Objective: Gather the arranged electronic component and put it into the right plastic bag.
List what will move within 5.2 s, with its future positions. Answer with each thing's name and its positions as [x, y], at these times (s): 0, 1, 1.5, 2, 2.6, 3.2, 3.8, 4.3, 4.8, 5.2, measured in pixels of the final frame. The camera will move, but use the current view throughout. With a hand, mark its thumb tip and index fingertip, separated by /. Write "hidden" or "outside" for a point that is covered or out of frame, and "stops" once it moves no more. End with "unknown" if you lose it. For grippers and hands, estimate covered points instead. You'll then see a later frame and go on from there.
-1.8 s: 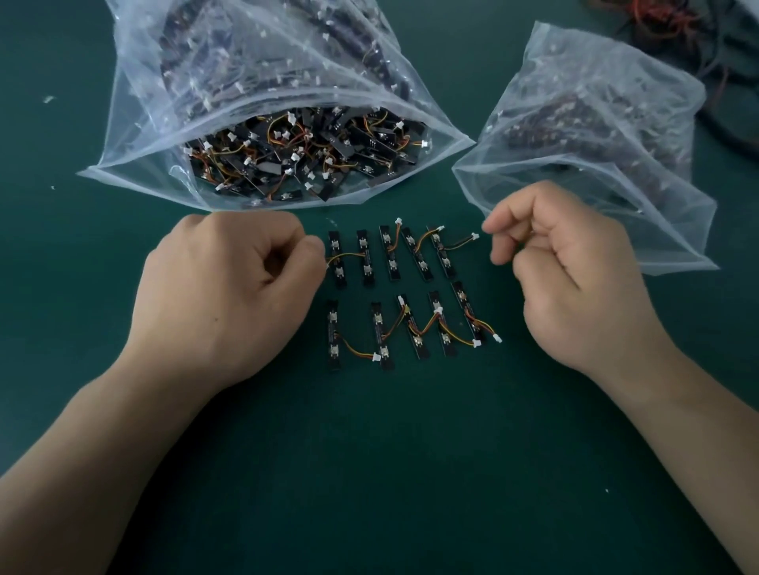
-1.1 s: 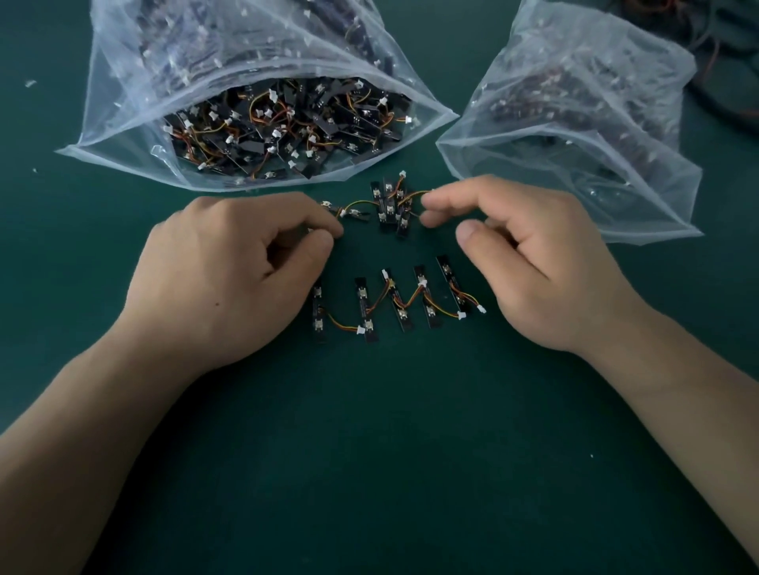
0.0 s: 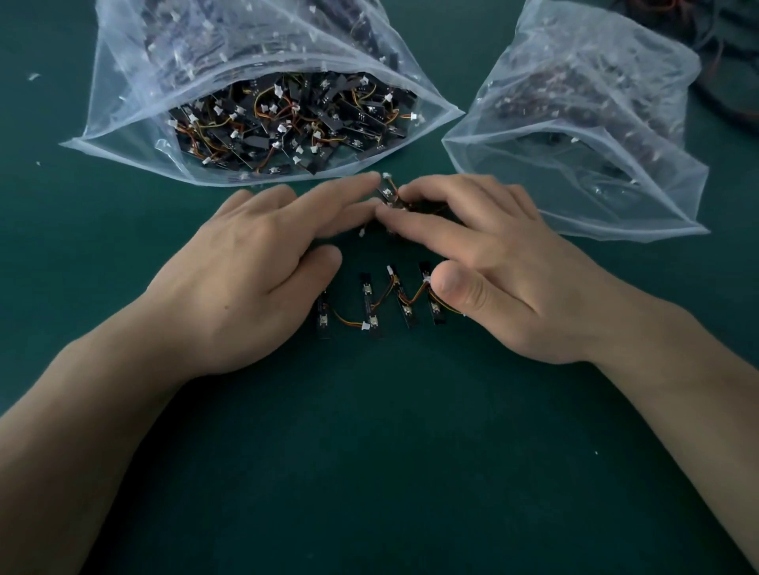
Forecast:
bunch of small black wired circuit boards: [389, 258] [400, 206] [421, 219] [390, 255] [382, 261] [394, 262] [402, 270] [411, 274] [412, 260] [405, 259]
left hand: [331, 250]/[376, 177] [456, 349]/[465, 308] [449, 350]/[467, 295] [330, 251]/[356, 217] [337, 278]/[361, 221] [325, 262]/[353, 197] [346, 263]/[389, 222] [367, 272]/[389, 231] [375, 264]/[388, 255] [377, 270]/[389, 261]
right hand: [434, 256]/[385, 205] [449, 237]/[389, 208] [509, 186]/[416, 201] [463, 230]/[405, 225] [344, 353]/[399, 218] [358, 308]/[430, 214] [339, 332]/[415, 241] [343, 335]/[426, 246] [397, 278]/[420, 252] [403, 275]/[424, 267]

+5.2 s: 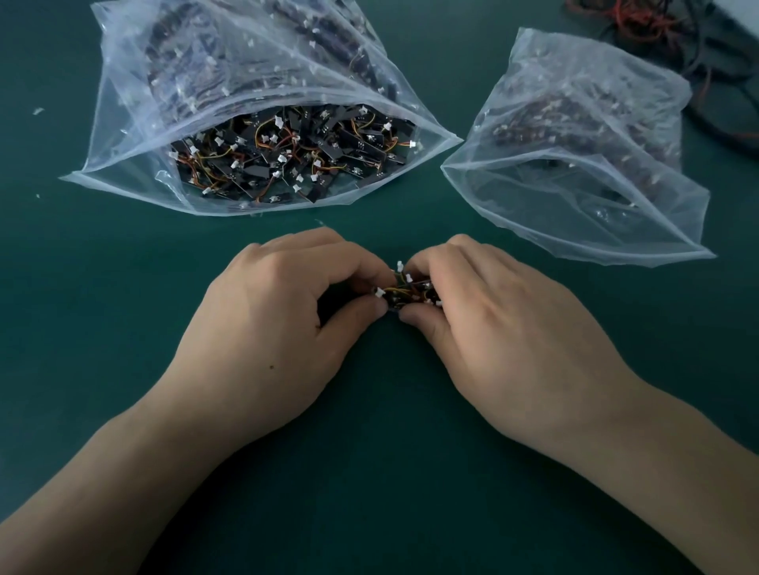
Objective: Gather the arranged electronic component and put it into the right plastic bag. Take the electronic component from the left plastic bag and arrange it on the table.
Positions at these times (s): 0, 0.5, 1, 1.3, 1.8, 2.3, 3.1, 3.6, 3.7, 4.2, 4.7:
bunch of small black wired circuit boards: [409, 292] [409, 284] [516, 205] [512, 173] [508, 193] stops
left hand: [379, 299]/[391, 289] [372, 294]/[377, 215] [375, 298]/[390, 261] [377, 301]/[393, 269] [377, 300]/[394, 277] [346, 268]/[339, 198] [365, 262]/[343, 180] [373, 264]/[341, 190] [371, 262]/[340, 189] [366, 261]/[392, 244] [369, 250]/[385, 239]
right hand: [406, 304]/[427, 294] [423, 294]/[437, 288] [523, 224]/[532, 201] [534, 219]/[525, 195] [477, 238]/[495, 234] [394, 281]/[420, 286] [392, 284]/[405, 263] [396, 305]/[404, 258] [393, 305]/[401, 259] [403, 285]/[406, 227] [409, 269]/[407, 254]

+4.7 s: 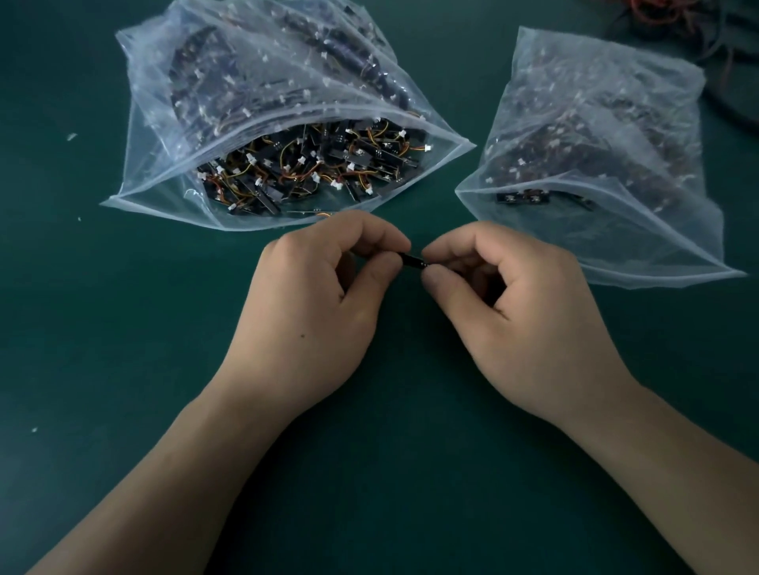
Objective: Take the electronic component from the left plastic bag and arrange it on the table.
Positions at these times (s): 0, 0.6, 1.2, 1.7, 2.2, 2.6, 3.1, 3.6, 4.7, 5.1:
small black circuit board with orange wire: [410, 260] [406, 286] [394, 290] [402, 281] [406, 250] [402, 255] [429, 236] [427, 240] [416, 245] [416, 245]
small black circuit board with orange wire: hidden hidden hidden hidden hidden hidden [363, 233] [394, 296] [403, 298] [404, 297]
left hand: [388, 259]/[403, 249] [359, 275]/[404, 276] [366, 263]/[358, 208] [381, 222]/[356, 191] [383, 227]/[356, 203] [380, 238]/[358, 204] [356, 223]/[380, 201] [357, 289]/[371, 292] [350, 262]/[371, 253] [349, 267]/[386, 256]
right hand: [428, 277]/[425, 262] [409, 312]/[421, 298] [400, 318]/[401, 305] [425, 295]/[412, 287] [422, 305]/[401, 282] [416, 306]/[399, 281] [427, 287]/[431, 257] [428, 295]/[424, 266] [417, 304]/[420, 295] [413, 299]/[419, 277]

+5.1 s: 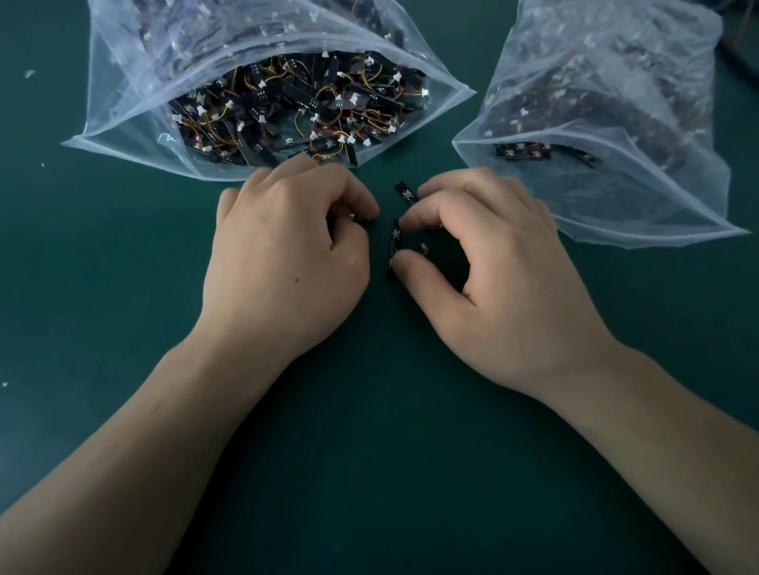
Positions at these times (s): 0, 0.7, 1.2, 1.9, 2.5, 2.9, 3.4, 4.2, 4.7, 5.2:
small black circuit board with orange wire: [408, 197] [408, 197] [415, 210] [400, 222] [411, 226] [418, 232] [415, 236] [404, 228] [414, 230] [410, 237]
small black circuit board with orange wire: [394, 247] [379, 239] [379, 239] [379, 239] [379, 239] [379, 239] [379, 239] [379, 239] [389, 230] [378, 231]
small black circuit board with orange wire: [353, 217] [351, 220] [348, 222] hidden hidden hidden hidden hidden [354, 237] [354, 237]
left hand: [337, 219]/[377, 209] [348, 216]/[365, 205] [304, 187]/[348, 169] [343, 202]/[367, 185] [363, 225]/[411, 190] [371, 220]/[413, 199] [374, 228]/[415, 200] [340, 209]/[378, 184] [378, 230]/[389, 207] [381, 234]/[394, 202]
right hand: [404, 254]/[412, 233] [413, 254]/[409, 218] [432, 243]/[418, 197] [422, 247]/[423, 239] [421, 245]/[428, 250] [454, 220]/[472, 241] [438, 236]/[426, 210] [440, 231]/[433, 228] [442, 235]/[442, 243] [434, 246]/[437, 249]

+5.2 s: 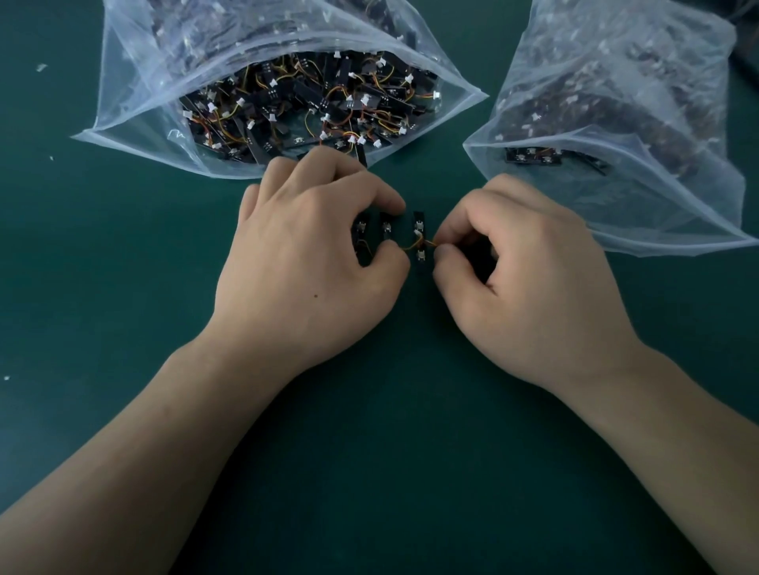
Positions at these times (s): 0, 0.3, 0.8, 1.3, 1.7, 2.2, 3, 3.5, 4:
small black circuit board with orange wire: [362, 238] [361, 231] [359, 219] hidden hidden hidden [356, 250] stops
small black circuit board with orange wire: hidden hidden hidden hidden hidden hidden [310, 177] [403, 172] [419, 216]
left hand: [390, 236]/[403, 204] [329, 214]/[369, 191] [347, 218]/[358, 210] [338, 213]/[344, 203] [348, 191]/[350, 153] [357, 170]/[349, 140] [295, 178]/[330, 156] [413, 193]/[387, 186] [418, 196]/[401, 190]
right hand: [443, 249]/[446, 252] [441, 249]/[437, 255] [440, 247]/[440, 255] [440, 246]/[439, 252] [445, 243]/[438, 246] [442, 239]/[438, 246] [441, 237]/[437, 248] [420, 245]/[445, 157] [392, 262]/[431, 170]

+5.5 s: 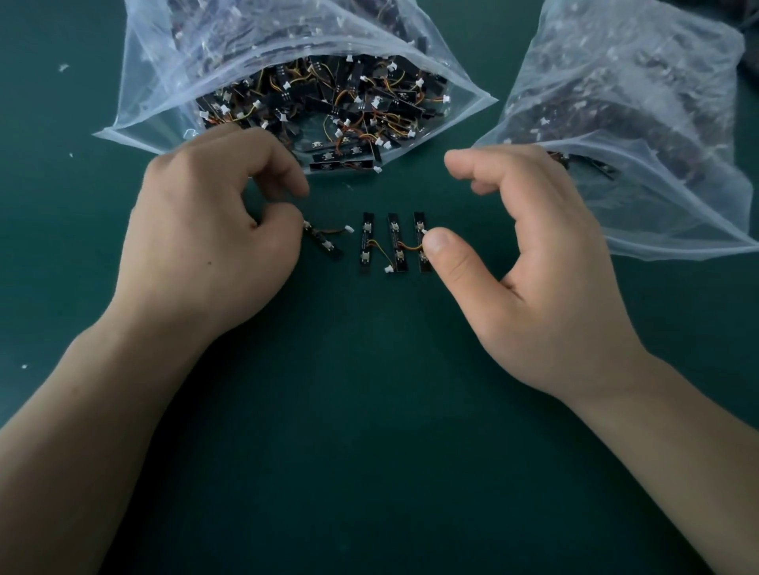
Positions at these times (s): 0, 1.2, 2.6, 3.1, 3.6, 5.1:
small black circuit board with orange wire: [320, 238] [339, 232] [340, 252] stops
small black circuit board with orange wire: [342, 155] [342, 155] [379, 200] [379, 233] [376, 270] [364, 196]
left hand: [275, 213]/[302, 194] [343, 242]/[361, 204] [360, 188]/[365, 177] [354, 209]/[382, 199] [359, 229]/[377, 209] [350, 206]/[351, 207]
right hand: [439, 236]/[454, 174] [439, 234]/[450, 173] [429, 245]/[435, 198] [427, 242]/[424, 240] [397, 283]/[408, 226] [385, 296]/[421, 226]

